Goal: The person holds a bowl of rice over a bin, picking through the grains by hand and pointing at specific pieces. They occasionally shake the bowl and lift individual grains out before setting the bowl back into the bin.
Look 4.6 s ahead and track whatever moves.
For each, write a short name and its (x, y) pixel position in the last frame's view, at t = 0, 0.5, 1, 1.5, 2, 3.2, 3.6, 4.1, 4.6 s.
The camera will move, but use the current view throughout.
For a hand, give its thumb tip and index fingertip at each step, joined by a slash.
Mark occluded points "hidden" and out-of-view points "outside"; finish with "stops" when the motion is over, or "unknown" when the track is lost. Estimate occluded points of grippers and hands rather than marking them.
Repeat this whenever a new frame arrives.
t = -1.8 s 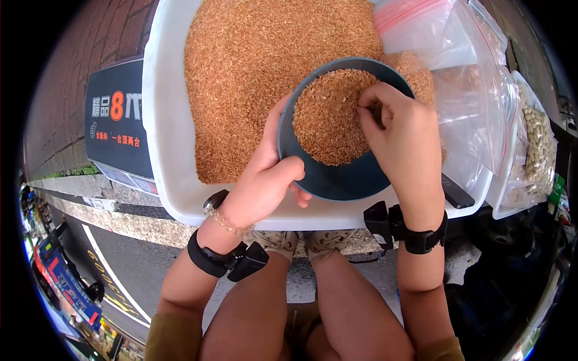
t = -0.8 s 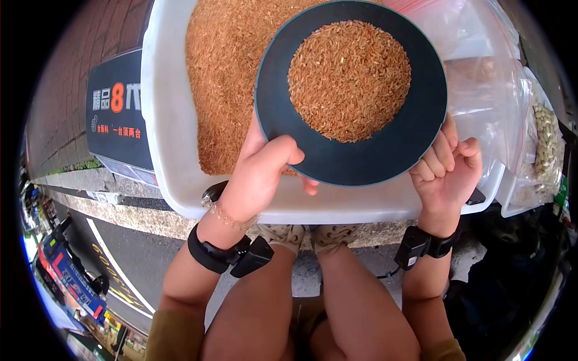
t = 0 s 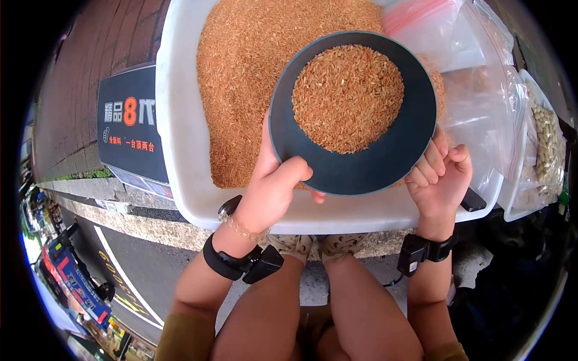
right hand: (456, 147)/(449, 153) (449, 132)/(443, 140) (437, 133)/(435, 135) (440, 125)/(419, 122) (433, 128)/(444, 122) (395, 146)/(419, 101) (397, 141)/(421, 102) unknown

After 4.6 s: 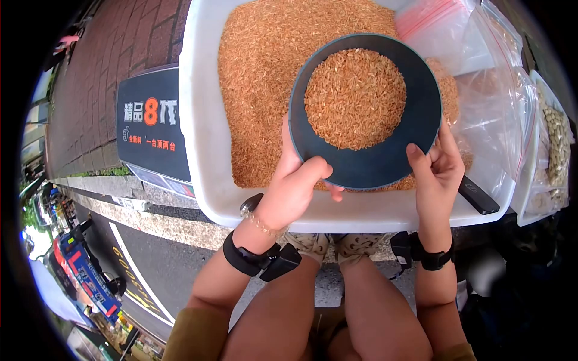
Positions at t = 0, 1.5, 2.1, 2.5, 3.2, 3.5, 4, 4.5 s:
dark teal bowl of rice: (365, 111) (359, 120) (362, 115) (367, 113) (372, 126) (371, 127) (372, 129) (370, 123)
left hand: (324, 165)/(307, 109) (320, 159)/(308, 113) (320, 162)/(305, 109) (322, 164)/(310, 111) (329, 167)/(319, 113) (329, 166)/(320, 111) (329, 167)/(322, 113) (323, 165)/(316, 115)
right hand: (412, 143)/(432, 107) (407, 150)/(419, 111) (412, 149)/(426, 111) (418, 148)/(435, 112) (388, 122)/(387, 112) (385, 121)/(383, 111) (384, 125)/(386, 121) (421, 112)/(417, 137)

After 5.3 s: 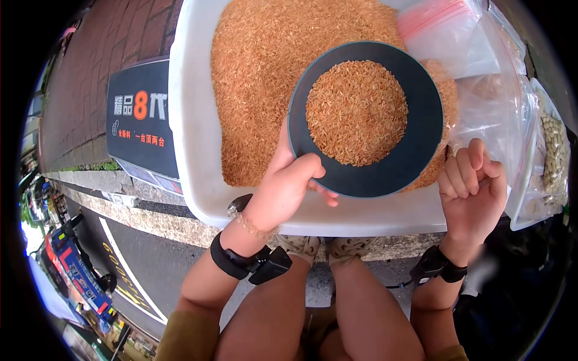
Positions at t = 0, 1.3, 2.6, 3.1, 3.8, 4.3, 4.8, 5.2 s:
left hand: (317, 165)/(307, 108) (324, 167)/(315, 112) (317, 166)/(304, 112) (315, 164)/(302, 110) (314, 161)/(300, 110) (313, 164)/(323, 126) (316, 164)/(303, 112) (315, 161)/(302, 106)
right hand: (487, 153)/(480, 167) (472, 142)/(472, 128) (418, 153)/(422, 116) (414, 147)/(419, 115) (409, 148)/(414, 114) (413, 148)/(421, 116) (410, 147)/(422, 112) (409, 143)/(419, 107)

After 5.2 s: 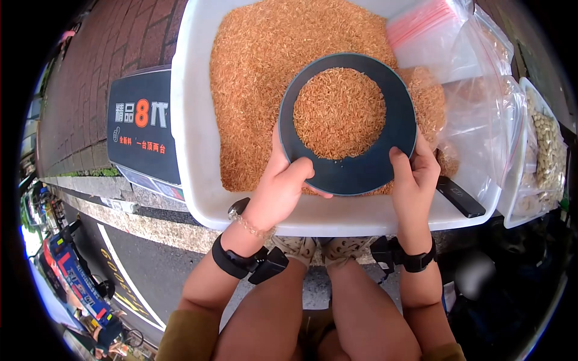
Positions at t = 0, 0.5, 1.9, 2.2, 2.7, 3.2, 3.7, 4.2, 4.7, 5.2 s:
dark teal bowl of rice: (348, 125) (351, 122) (349, 122) (350, 122) (351, 123) (351, 122) (344, 119) (356, 115) (352, 116) (350, 116)
left hand: (308, 166)/(295, 115) (308, 169)/(290, 110) (310, 169)/(293, 114) (310, 170)/(296, 115) (311, 171)/(294, 112) (308, 171)/(298, 119) (305, 153)/(295, 117) (302, 172)/(301, 130) (308, 168)/(306, 124) (307, 171)/(299, 121)
right hand: (396, 147)/(405, 113) (400, 148)/(414, 116) (401, 146)/(410, 114) (399, 147)/(413, 116) (399, 148)/(412, 117) (400, 149)/(415, 117) (390, 155)/(390, 125) (396, 159)/(408, 128) (387, 156)/(387, 142) (386, 156)/(384, 145)

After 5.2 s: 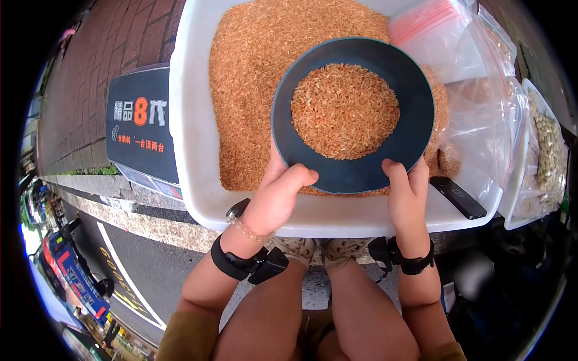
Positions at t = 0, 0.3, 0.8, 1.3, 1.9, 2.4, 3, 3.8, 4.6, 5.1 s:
dark teal bowl of rice: (352, 116) (351, 120) (348, 128) (350, 130) (357, 135) (357, 136) (344, 111) (345, 112) (345, 113) (354, 119)
left hand: (307, 171)/(299, 120) (301, 161)/(299, 123) (301, 152)/(301, 118) (303, 157)/(303, 117) (316, 177)/(294, 116) (312, 177)/(295, 123) (311, 168)/(304, 128) (312, 164)/(302, 123) (304, 160)/(291, 111) (310, 170)/(297, 110)
right hand: (389, 157)/(386, 145) (391, 159)/(389, 144) (402, 148)/(393, 153) (406, 143)/(392, 145) (406, 157)/(401, 160) (406, 157)/(403, 163) (382, 156)/(388, 131) (383, 155)/(385, 132) (408, 141)/(400, 123) (433, 138)/(419, 135)

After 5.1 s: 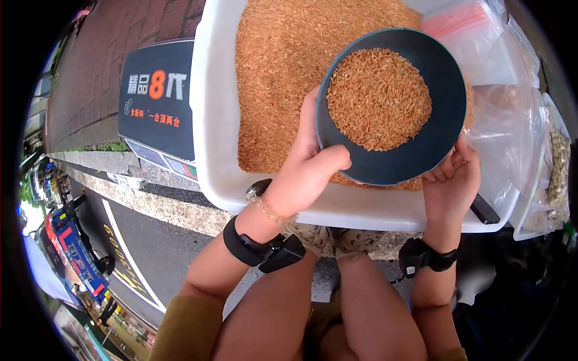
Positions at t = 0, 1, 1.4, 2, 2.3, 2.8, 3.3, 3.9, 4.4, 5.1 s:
dark teal bowl of rice: (391, 106) (388, 108) (395, 117) (397, 120) (398, 120) (390, 114) stops
left hand: (343, 154)/(332, 91) (338, 153)/(331, 99) (347, 161)/(332, 97) (352, 161)/(340, 95) (350, 161)/(340, 93) (340, 154)/(326, 93) (343, 156)/(327, 92) (336, 154)/(335, 104) (336, 153)/(335, 106) (339, 152)/(333, 96)
right hand: (464, 136)/(452, 131) (487, 155)/(474, 137) (432, 137)/(437, 129) (427, 127)/(431, 127) (429, 129)/(433, 129) (461, 176)/(457, 162) (470, 168)/(454, 158) (515, 152)/(511, 163) (545, 192)/(536, 203) (509, 174)/(505, 173)

